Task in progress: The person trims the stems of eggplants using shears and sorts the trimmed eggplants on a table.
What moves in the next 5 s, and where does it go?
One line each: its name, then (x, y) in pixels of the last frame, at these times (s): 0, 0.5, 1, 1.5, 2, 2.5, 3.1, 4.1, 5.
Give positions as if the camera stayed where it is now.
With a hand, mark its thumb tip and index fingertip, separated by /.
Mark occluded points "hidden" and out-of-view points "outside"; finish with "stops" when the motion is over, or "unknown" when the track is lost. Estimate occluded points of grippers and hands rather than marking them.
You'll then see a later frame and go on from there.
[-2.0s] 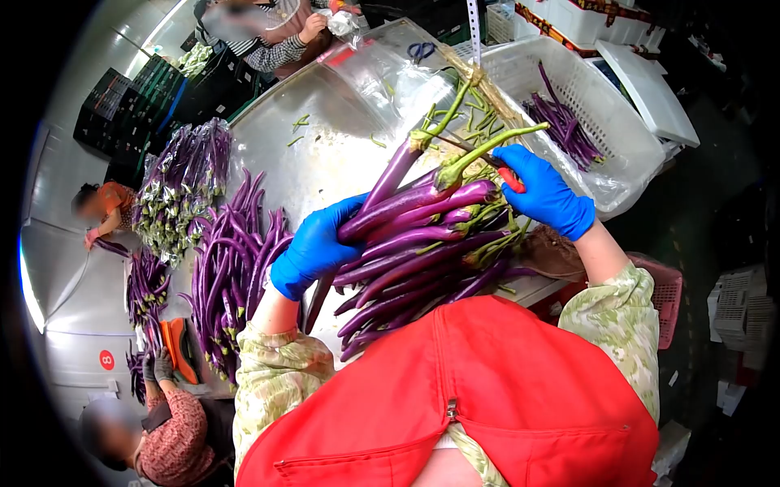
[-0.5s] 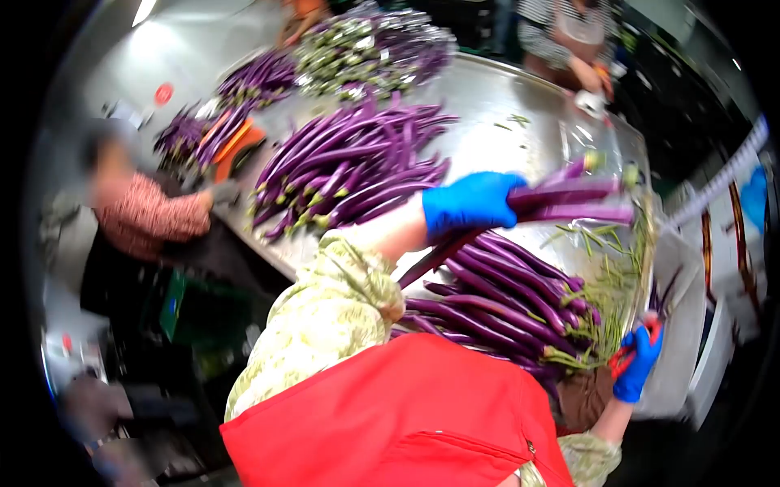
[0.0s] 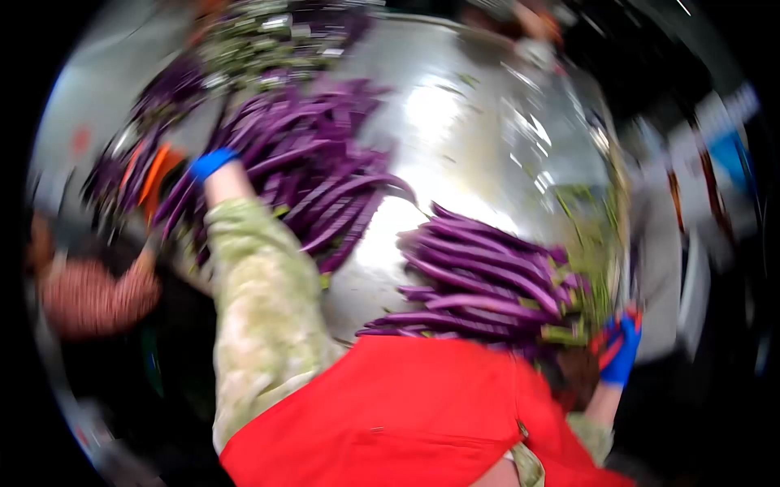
red-handled shears: (622, 324) (621, 354) (611, 356) (611, 355) (591, 334) (579, 346) (589, 330) (586, 304) (614, 325)
bunch of purple eggplants: hidden (539, 274) (546, 280) (541, 284) (564, 287) (566, 298) (552, 290) (543, 282) (195, 171)
left hand: (188, 116)/(195, 115) (502, 298)/(532, 253) (529, 280)/(539, 264) (517, 302)/(526, 277) (546, 305)/(561, 266) (546, 320)/(563, 279) (531, 306)/(546, 275) (526, 297)/(535, 263) (176, 106)/(184, 103)
right hand: (623, 315)/(628, 307) (609, 354)/(612, 345) (600, 358)/(602, 349) (598, 357)/(600, 348) (584, 357)/(588, 343) (574, 363)/(572, 350) (584, 344)/(593, 329) (576, 326)/(570, 315) (611, 324)/(615, 311)

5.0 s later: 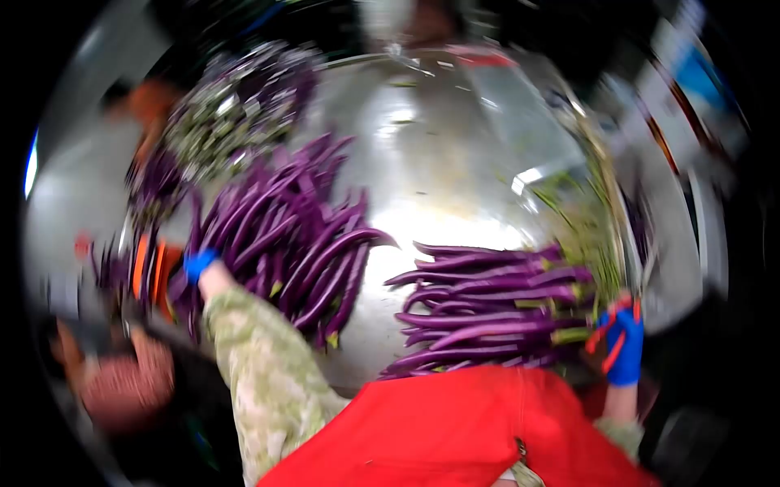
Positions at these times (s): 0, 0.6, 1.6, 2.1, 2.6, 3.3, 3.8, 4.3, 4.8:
red-handled shears: (622, 312) (641, 335) (624, 318) (627, 305) (638, 306) (605, 314) (610, 306) (613, 303) (611, 276)
bunch of purple eggplants: hidden (518, 266) (511, 284) (500, 263) (491, 278) (504, 219) (521, 255) (509, 260) (521, 293)
left hand: (155, 216)/(161, 210) (513, 275)/(518, 246) (510, 312)/(509, 288) (495, 297)/(495, 257) (476, 317)/(482, 271) (503, 260)/(495, 223) (511, 303)/(508, 260) (496, 320)/(498, 267) (506, 347)/(506, 296)
right hand: (618, 311)/(620, 297) (632, 339)/(633, 325) (614, 323)/(614, 314) (616, 316)/(617, 302) (626, 310)/(628, 302) (597, 340)/(597, 315) (602, 330)/(602, 315) (605, 322)/(603, 302) (606, 297)/(601, 274)

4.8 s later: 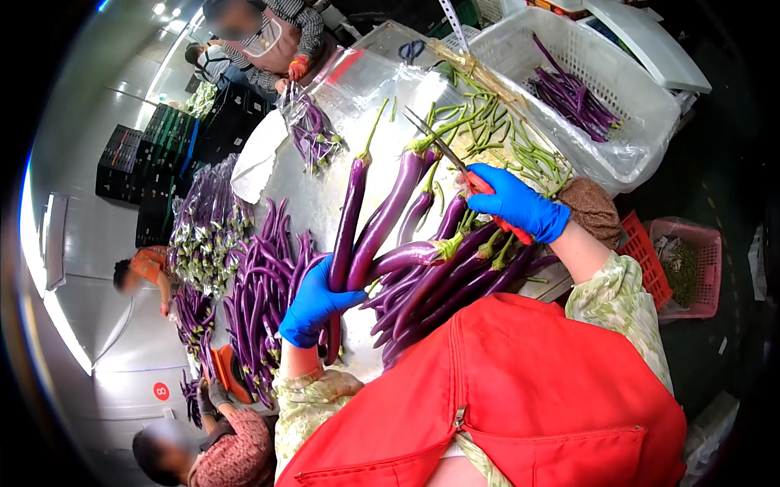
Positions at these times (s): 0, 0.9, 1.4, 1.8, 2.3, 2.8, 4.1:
red-handled shears: (469, 177) (485, 184) (454, 197) (440, 184) (467, 164) (530, 176) (516, 237)
bunch of purple eggplants: (361, 250) (365, 258) (353, 250) (371, 255) (213, 311) hidden hidden
few purple eggplants: hidden hidden hidden hidden hidden (409, 280) (391, 255)
left hand: (366, 297)/(358, 258) (369, 312)/(359, 267) (351, 291)/(335, 247) (361, 297)/(353, 247) (219, 304)/(217, 302) (201, 286)/(204, 280) (393, 288)/(393, 250)
right hand: (471, 200)/(460, 182) (489, 201)/(492, 195) (471, 223)/(460, 218) (447, 209)/(445, 206) (464, 167)/(455, 157) (521, 195)/(515, 180) (522, 259)/(513, 231)

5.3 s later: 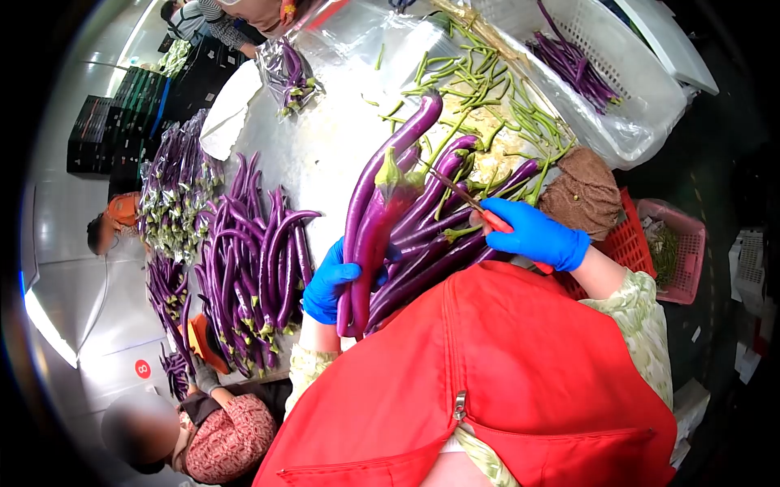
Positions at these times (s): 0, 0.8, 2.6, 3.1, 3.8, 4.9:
red-handled shears: (485, 214) (524, 177) (571, 181) (613, 215) (559, 216) (452, 163)
pair of purple eggplants: (401, 185) (401, 185) (401, 185) (384, 171) (388, 163) (372, 179)
left hand: (356, 268)/(379, 229) (361, 302)/(350, 240) (195, 285)/(194, 273) (388, 189)/(381, 171) (401, 186)/(396, 155) (382, 210)/(370, 171)
right hand: (490, 237)/(477, 219) (529, 203)/(519, 183) (561, 190)/(558, 168) (597, 227)/(594, 208) (554, 237)/(547, 218) (452, 191)/(438, 177)

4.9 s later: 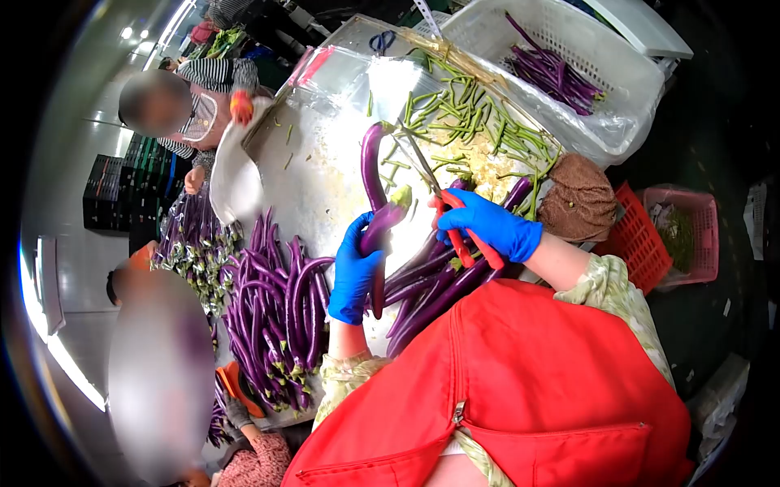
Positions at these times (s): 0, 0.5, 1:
red-handled shears: (441, 197) (433, 182) (449, 207)
pair of purple eggplants: (377, 222) (385, 226) (331, 223)
left hand: (387, 249)/(372, 215) (391, 256)/(378, 221) (337, 251)/(310, 227)
right hand: (443, 224)/(431, 212) (429, 204)/(419, 197) (434, 193)/(433, 191)

